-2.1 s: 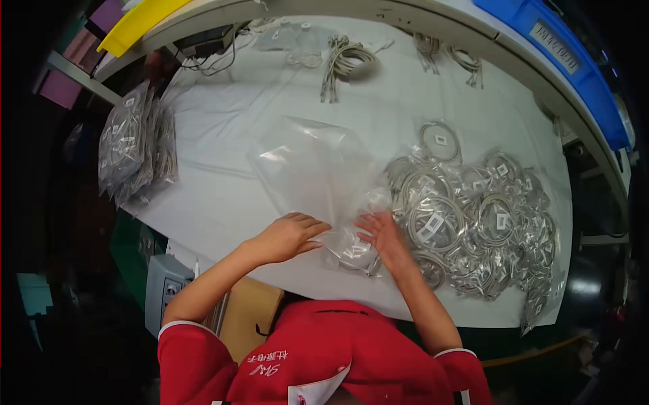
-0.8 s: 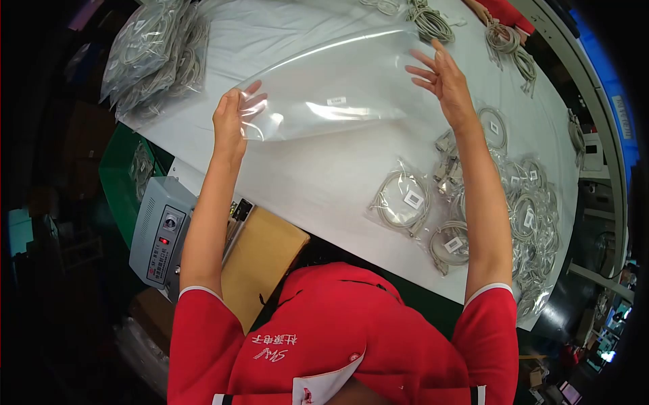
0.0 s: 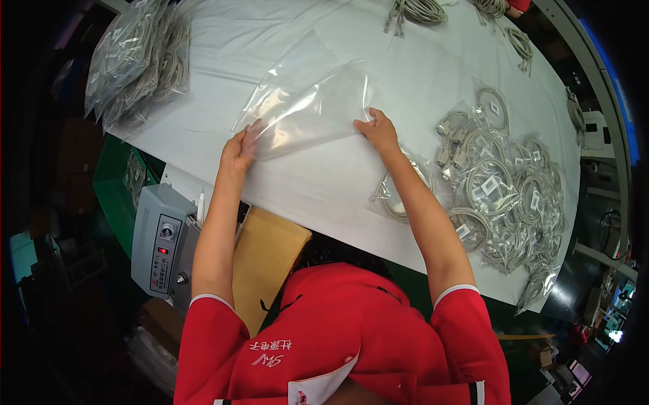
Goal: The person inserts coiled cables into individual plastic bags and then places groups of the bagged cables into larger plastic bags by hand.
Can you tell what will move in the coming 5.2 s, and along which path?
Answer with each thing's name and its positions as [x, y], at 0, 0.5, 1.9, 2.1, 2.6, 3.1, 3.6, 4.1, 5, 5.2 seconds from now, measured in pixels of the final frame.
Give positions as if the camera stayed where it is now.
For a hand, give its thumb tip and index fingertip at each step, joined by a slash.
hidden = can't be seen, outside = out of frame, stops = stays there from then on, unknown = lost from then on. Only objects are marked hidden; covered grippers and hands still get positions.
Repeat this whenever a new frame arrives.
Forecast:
large clear plastic bag: [304, 103] [346, 141] [288, 118] stops
stack of bagged coiled cables: [402, 189] [407, 181] [390, 212] [388, 210] [387, 220] [381, 226] [392, 221] [384, 222] [410, 217] [403, 217]
left hand: [244, 128]/[252, 124] [265, 115]/[276, 111] [389, 211]/[391, 214] [384, 210]/[386, 212] [385, 218]/[381, 215] [387, 226]/[380, 211] [372, 205]/[378, 206] [383, 220]/[374, 208] [400, 232]/[396, 201] [396, 233]/[396, 200]
right hand: [357, 123]/[369, 113] [398, 176]/[397, 177] [450, 250]/[457, 241] [444, 248]/[449, 239] [478, 212]/[483, 196] [471, 204]/[479, 191] [447, 219]/[440, 219] [507, 163]/[511, 160] [434, 245]/[456, 197] [418, 242]/[434, 202]

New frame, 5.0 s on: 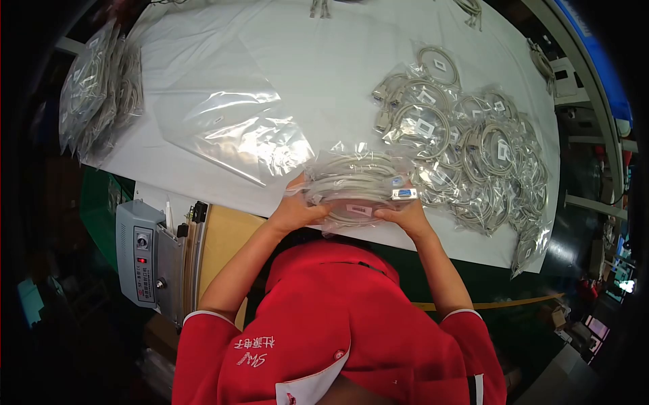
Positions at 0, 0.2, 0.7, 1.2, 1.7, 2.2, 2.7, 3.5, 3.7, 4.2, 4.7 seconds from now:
large clear plastic bag: [233, 119] [233, 119] [233, 119] [238, 129] [245, 124] [216, 111] [250, 148] [248, 146] [270, 147] [273, 162] [258, 165]
stack of bagged coiled cables: [357, 187] [352, 189] [341, 164] [369, 177] [341, 184] [361, 200] [392, 210] [315, 172] [300, 159] [276, 134] [218, 115]
left hand: [333, 200]/[326, 170] [336, 204]/[329, 171] [332, 167]/[328, 161] [237, 137]/[231, 123] [219, 133]/[219, 132] [212, 105]/[219, 112] [274, 128]/[283, 124] [300, 110]/[308, 107] [353, 161]/[362, 148] [275, 206]/[282, 212] [248, 229]/[253, 242]
right hand: [374, 209]/[396, 157] [364, 210]/[374, 167] [371, 189]/[366, 171] [389, 188]/[385, 177] [365, 193]/[359, 184] [383, 213]/[374, 204] [408, 223]/[401, 210] [341, 167]/[343, 149] [332, 159]/[324, 151] [298, 150]/[295, 141] [236, 113]/[240, 110]

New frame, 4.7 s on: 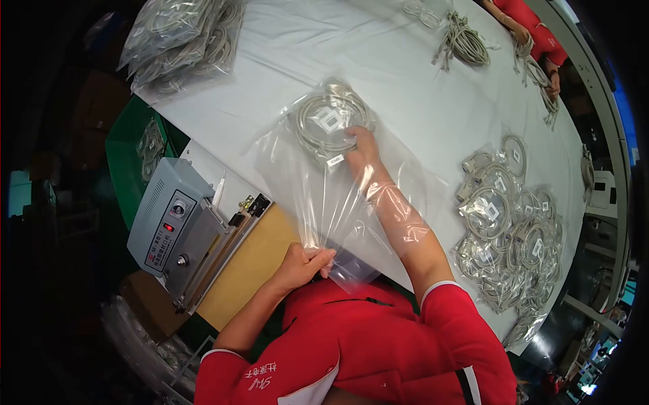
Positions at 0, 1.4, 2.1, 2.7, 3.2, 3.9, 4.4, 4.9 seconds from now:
large clear plastic bag: [345, 187] [348, 148] stops
stack of bagged coiled cables: [330, 122] [311, 96] stops
stack of bagged coiled cables: hidden [428, 238] [430, 233] [426, 238] [437, 234] [435, 226] [462, 245] [466, 256]
left hand: [327, 252]/[326, 266] [404, 234]/[406, 235] [408, 231]/[401, 221] [410, 235]/[406, 222] [408, 221]/[404, 218] [411, 233]/[407, 223] [435, 241]/[428, 222] [451, 251]/[453, 228]
right hand: [346, 127]/[347, 124] [494, 176]/[489, 161] [455, 221]/[461, 205] [453, 237]/[449, 225] [454, 217]/[457, 209] [484, 174]/[490, 161] [463, 253]/[495, 226] [465, 258]/[472, 240]

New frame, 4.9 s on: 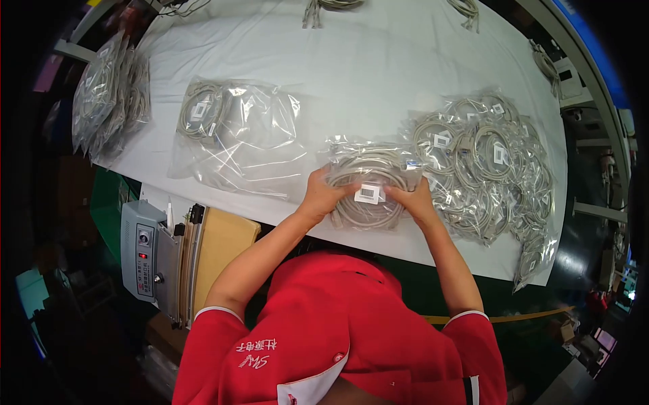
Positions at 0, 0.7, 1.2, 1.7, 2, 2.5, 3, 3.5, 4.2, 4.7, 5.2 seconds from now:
large clear plastic bag: [241, 139] [234, 135] [210, 133] [236, 141] [239, 130] [244, 132] [226, 142] stops
stack of bagged coiled cables: [201, 111] [201, 111] [201, 111] [206, 112] [233, 90] [210, 90] [195, 105] stops
stack of bagged coiled cables: [370, 187] [386, 155] [273, 161] [262, 158] [232, 162] [218, 133] [185, 146] [180, 142] stops
stack of bagged coiled cables: hidden hidden hidden hidden hidden hidden hidden hidden [361, 179] [346, 183] [351, 178]
left hand: [357, 189]/[351, 164] [277, 156]/[265, 139] [212, 135]/[228, 121] [173, 131]/[176, 124] [182, 151]/[181, 151] [240, 211]/[247, 229] [255, 219]/[259, 234] [294, 225]/[299, 235] [344, 184]/[349, 186] [328, 186]/[334, 187] [322, 176]/[335, 179]
right hand: [388, 192]/[398, 171] [397, 171]/[402, 156] [288, 157]/[289, 140] [262, 148]/[258, 143] [241, 155]/[238, 151] [229, 136]/[229, 137] [192, 145]/[197, 148] [273, 165]/[273, 157] [459, 162]/[467, 143] [479, 171]/[479, 152] [330, 186]/[336, 176]

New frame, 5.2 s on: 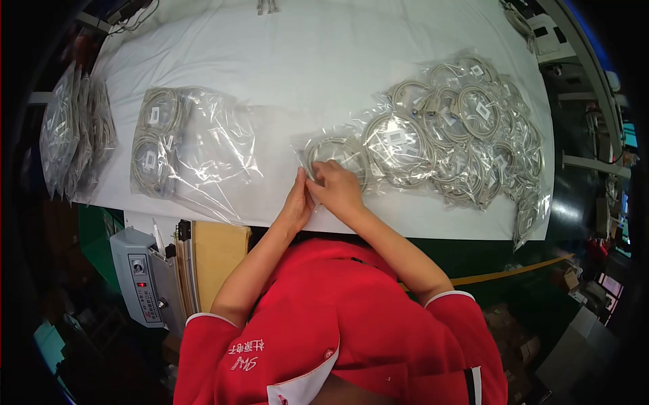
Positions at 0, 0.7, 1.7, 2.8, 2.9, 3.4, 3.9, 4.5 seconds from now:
large clear plastic bag: [201, 152] [201, 152] [201, 152] [201, 152] [201, 152] [201, 152] [201, 152] [183, 143]
stack of bagged coiled cables: [335, 165] [318, 177] [320, 179] [320, 172] [321, 174] [347, 169] [329, 154] [249, 158]
left hand: [303, 168]/[318, 168] [305, 174]/[308, 175] [302, 173]/[308, 171] [295, 173]/[306, 171] [305, 176]/[309, 171] [331, 174]/[323, 152] [317, 170]/[307, 156] [199, 157]/[210, 146]
right hand: [314, 179]/[319, 166] [370, 172]/[369, 147] [376, 188]/[364, 167] [336, 210]/[327, 199] [339, 207]/[329, 188] [357, 181]/[360, 136] [349, 166]/[353, 147] [265, 155]/[264, 152]

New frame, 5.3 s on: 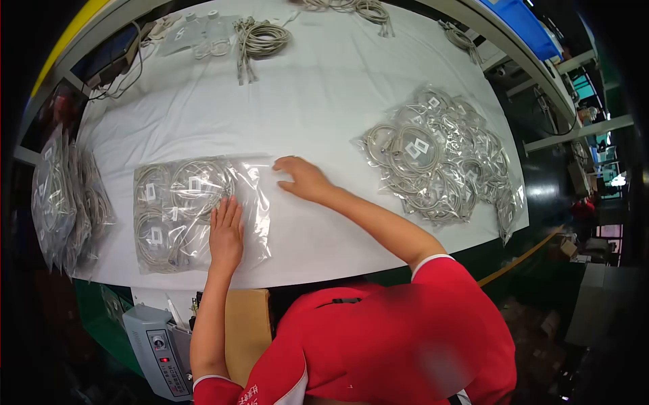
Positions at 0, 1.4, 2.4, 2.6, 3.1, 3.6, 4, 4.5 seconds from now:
stack of bagged coiled cables: hidden [339, 219] [338, 222] [337, 221] [347, 243] [341, 228] [350, 221] [351, 236]
left hand: [241, 223]/[240, 206] [335, 226]/[330, 219] [332, 226]/[329, 226] [332, 226]/[329, 225] [311, 217]/[330, 225] [325, 219]/[327, 223] [320, 213]/[324, 220] [333, 221]/[332, 223]
right hand: [281, 183]/[279, 166] [383, 185]/[381, 171] [390, 196]/[389, 182] [385, 206]/[387, 192] [370, 233]/[369, 238] [398, 198]/[399, 184] [380, 238]/[378, 236] [363, 209]/[365, 210]

